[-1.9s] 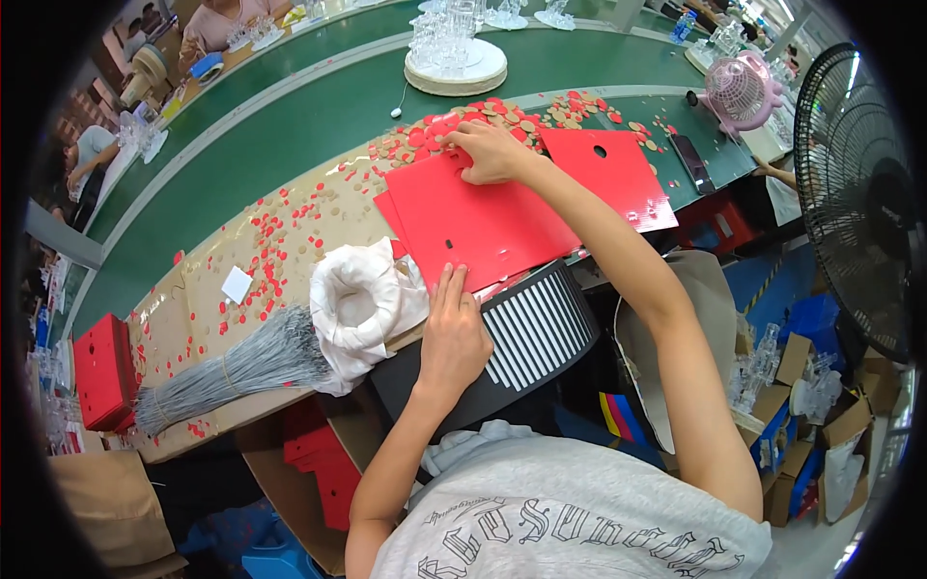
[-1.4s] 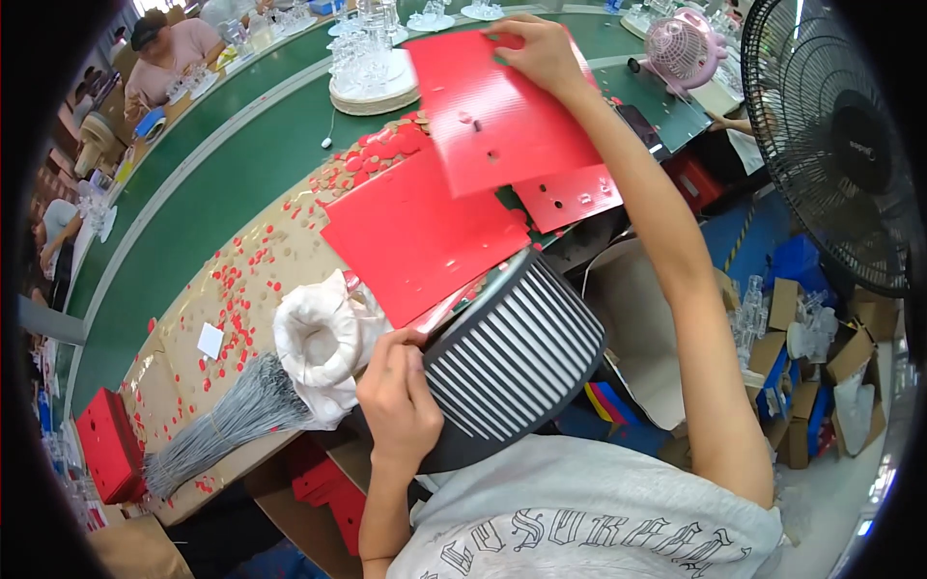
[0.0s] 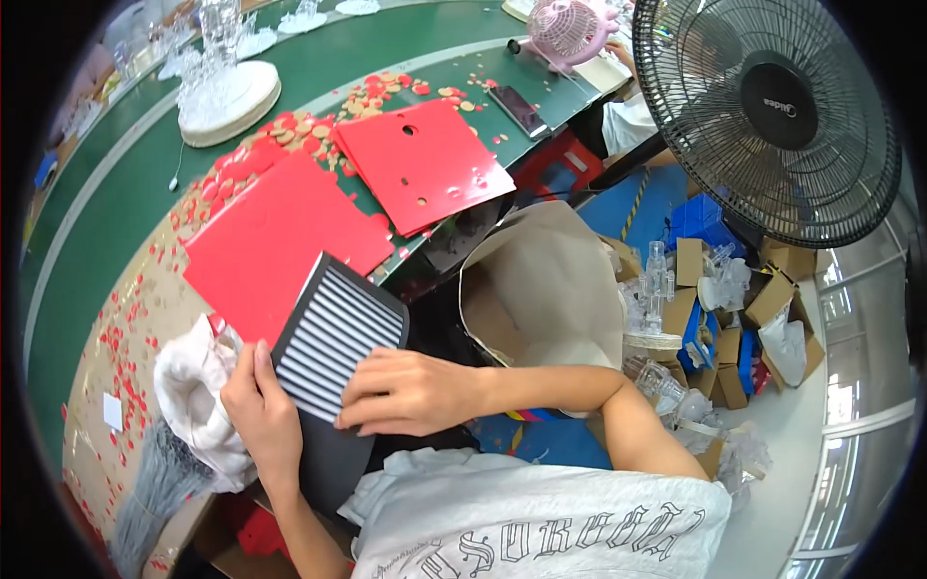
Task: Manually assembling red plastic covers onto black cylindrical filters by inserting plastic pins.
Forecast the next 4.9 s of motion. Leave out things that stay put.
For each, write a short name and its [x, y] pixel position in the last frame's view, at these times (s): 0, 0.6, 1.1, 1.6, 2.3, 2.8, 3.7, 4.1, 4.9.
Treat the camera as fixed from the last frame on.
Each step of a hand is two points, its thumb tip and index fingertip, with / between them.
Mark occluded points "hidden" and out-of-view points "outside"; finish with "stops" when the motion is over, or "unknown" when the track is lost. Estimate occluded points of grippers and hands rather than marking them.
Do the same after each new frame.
black slatted panel: [333, 369] [362, 402] [365, 387] [369, 385] [364, 387] [364, 384] [375, 416] [358, 395] [319, 386]
red die-cut sheet: [282, 239] [282, 239] [282, 239] [282, 239] [282, 239] [283, 255] [427, 155] [421, 166] [417, 165]
left hand: [255, 343]/[262, 371] [321, 372]/[317, 372] [319, 372]/[307, 353] [322, 370]/[308, 352] [315, 366]/[308, 358] [321, 374]/[309, 352] [291, 389]/[299, 399] [265, 371]/[276, 394] [249, 333]/[258, 360]
right hand: [370, 436]/[354, 424] [286, 294]/[282, 286] [267, 295]/[264, 285] [274, 236]/[262, 215] [265, 211]/[255, 200] [266, 217]/[253, 183] [413, 117]/[405, 106] [381, 116]/[379, 101] [380, 418]/[360, 412]

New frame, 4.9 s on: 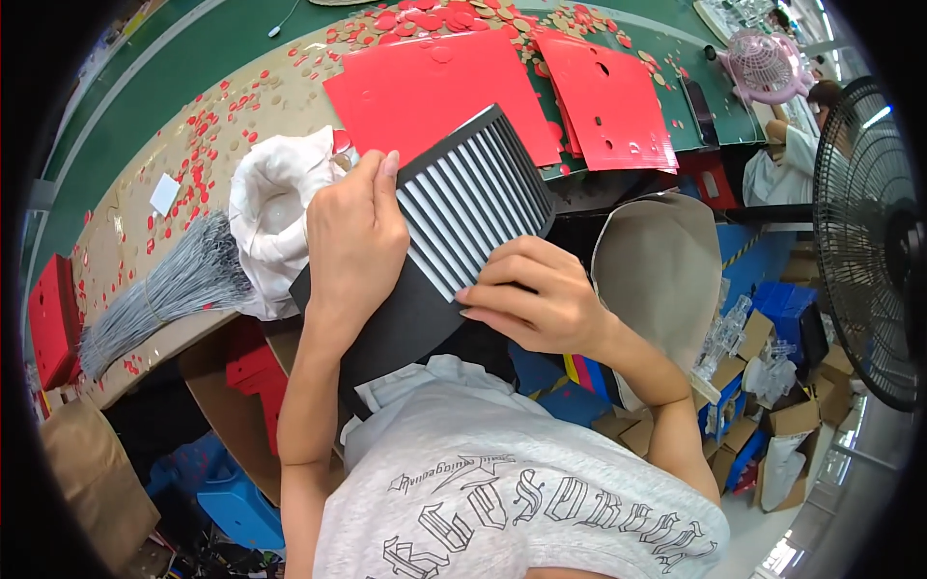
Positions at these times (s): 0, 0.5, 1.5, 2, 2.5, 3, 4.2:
black slatted panel: [435, 246] [429, 252] [465, 268] [468, 262] [474, 258] [471, 256] [487, 276]
red die-cut sheet: [435, 90] [435, 90] [435, 90] [435, 90] [435, 90] [435, 90] outside
left hand: [388, 157]/[378, 190] [383, 169]/[382, 202] [428, 210]/[422, 201] [424, 222]/[420, 211] [426, 212]/[419, 213] [429, 218]/[422, 216] [426, 243]/[424, 248]
right hand: [474, 309]/[465, 292] [469, 319]/[472, 300] [407, 135]/[415, 125] [403, 136]/[405, 122] [442, 81]/[433, 59] [435, 65]/[435, 45] outside

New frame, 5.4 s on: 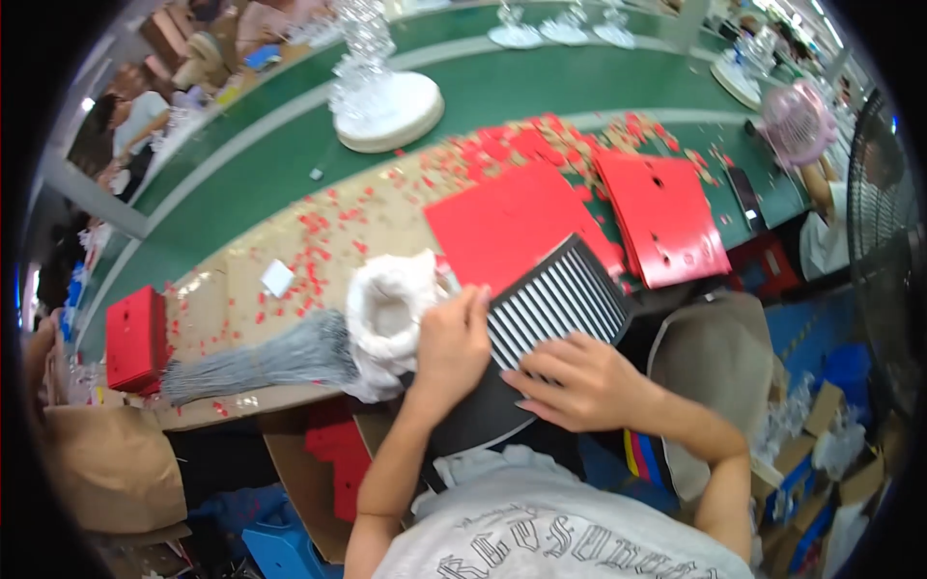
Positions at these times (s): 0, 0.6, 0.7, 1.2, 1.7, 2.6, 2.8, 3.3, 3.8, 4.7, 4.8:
black slatted panel: [524, 333] [516, 348] [517, 348] [518, 365] [539, 393] [540, 385] [539, 383] [536, 382] [537, 378] [563, 434] [560, 433]
red die-cut sheet: [514, 224] [514, 224] [514, 224] [514, 224] [514, 224] [514, 224] [514, 224] [514, 224] [521, 246] [553, 193] [537, 241]
left hand: [483, 292]/[479, 311] [487, 295]/[486, 313] [486, 294]/[485, 312] [488, 303]/[486, 324] [514, 355]/[507, 350] [517, 345]/[510, 333] [514, 348]/[509, 333] [514, 346]/[509, 345] [512, 350]/[508, 341] [517, 413]/[508, 412] [511, 409]/[502, 409]
right hand: [529, 403]/[516, 375] [534, 404]/[538, 395] [533, 407]/[539, 398] [532, 421]/[534, 413] [515, 255]/[519, 250] [503, 278]/[503, 273] [504, 278]/[505, 273] [514, 228]/[514, 223] [568, 212]/[581, 199] [465, 154]/[437, 144] [464, 223]/[442, 220]

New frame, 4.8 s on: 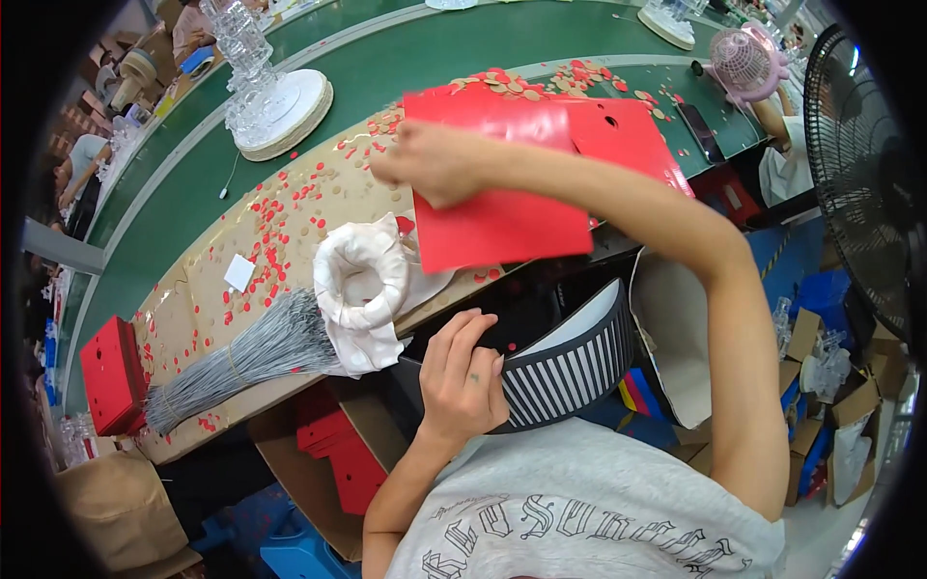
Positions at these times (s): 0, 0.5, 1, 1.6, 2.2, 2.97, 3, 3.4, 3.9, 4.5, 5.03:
black slatted panel: [550, 376] [506, 344] [508, 343] [509, 341] [510, 334] [444, 371] [402, 362] [170, 229] [268, 243] stops
red die-cut sheet: [495, 181] [487, 210] [487, 210] [487, 210] [486, 218] [614, 150] [610, 152] [624, 158] stops
left hand: [496, 358]/[487, 358] [484, 308]/[476, 313] [478, 306]/[472, 311] [478, 307]/[474, 311] [477, 309]/[472, 289] [302, 370]/[306, 355] [235, 381]/[247, 346] [151, 227]/[162, 231] [371, 159]/[360, 130] [617, 381]/[634, 358] [613, 382]/[631, 365]
right hand: [417, 178]/[395, 178] [475, 201]/[474, 195] [455, 241]/[456, 237] [483, 204]/[482, 174] [479, 164]/[469, 128] [612, 108]/[599, 86] [612, 116]/[599, 94] [664, 182]/[649, 180] [583, 305]/[578, 278] [582, 289]/[580, 269] [577, 286]/[582, 276]

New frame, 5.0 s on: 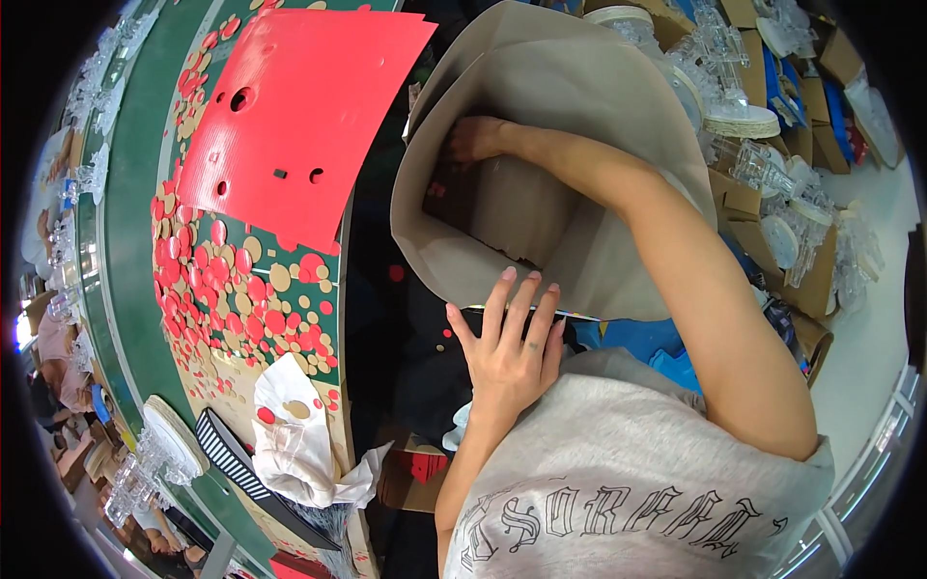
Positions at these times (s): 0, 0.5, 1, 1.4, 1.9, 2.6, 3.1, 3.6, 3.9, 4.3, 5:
thick stack of red sheets: hidden hidden hidden hidden hidden hidden hidden [477, 165] [541, 179] [593, 187] [193, 417]
left hand: [549, 321]/[553, 291] [555, 319]/[549, 304] [561, 310]/[552, 305] [577, 299]/[565, 296] [579, 288]/[563, 287] [578, 287]/[561, 287] [542, 291]/[531, 293] [502, 229]/[448, 161] [501, 192]/[469, 141] [522, 239]/[494, 156] [191, 514]/[156, 493]
right hand: [458, 173]/[454, 158] [456, 161]/[455, 158] [445, 172]/[433, 171] [442, 128]/[420, 125] [449, 137]/[425, 135] [507, 142]/[475, 136] [482, 141]/[439, 138] [530, 133]/[493, 124] [578, 140]/[550, 115] [664, 155]/[624, 75] [177, 443]/[101, 421]

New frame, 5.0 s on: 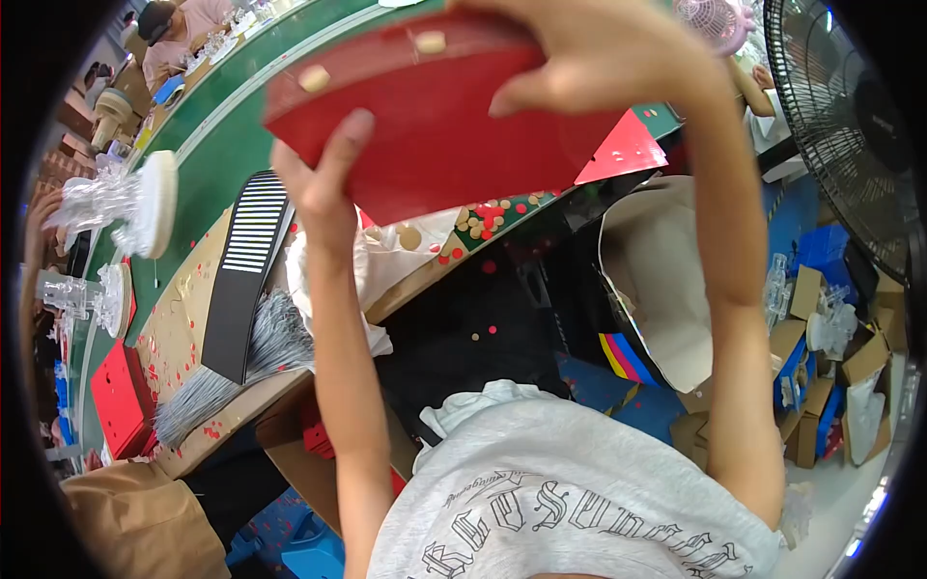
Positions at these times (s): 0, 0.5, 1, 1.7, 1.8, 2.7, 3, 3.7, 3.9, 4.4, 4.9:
red die-cut sheet: [626, 148] [626, 148] [626, 148] [626, 148] [626, 148] [626, 148] [626, 148] [599, 127] [581, 120] [584, 123] [586, 125]
thick stack of red sheets: [442, 123] [439, 160] [458, 156] [458, 153] [465, 146] [464, 191] [449, 201] [429, 196] stops
stack of punched red sheets: [623, 151] [623, 151] [623, 151] [623, 151] [623, 151] [623, 151] [623, 151] [594, 125] [581, 120] [584, 123] [586, 125]
left hand: [367, 116]/[342, 80] [313, 110]/[333, 90] [324, 109]/[342, 85] [318, 104]/[341, 85] [310, 81]/[343, 57] [427, 274]/[427, 267] [405, 275]/[413, 270] [564, 122]/[520, 112] [547, 93]/[522, 98] [564, 66]/[535, 35] [566, 73]/[539, 58]
right hand: [516, 103]/[485, 32] [424, 127]/[417, 47] [532, 0]/outside [515, 164]/[519, 131] [521, 153]/[527, 118] [512, 193]/[503, 186] [511, 224]/[499, 230] [620, 111]/[638, 102] [594, 102]/[610, 84] [623, 178]/[595, 115] [617, 169]/[583, 111]

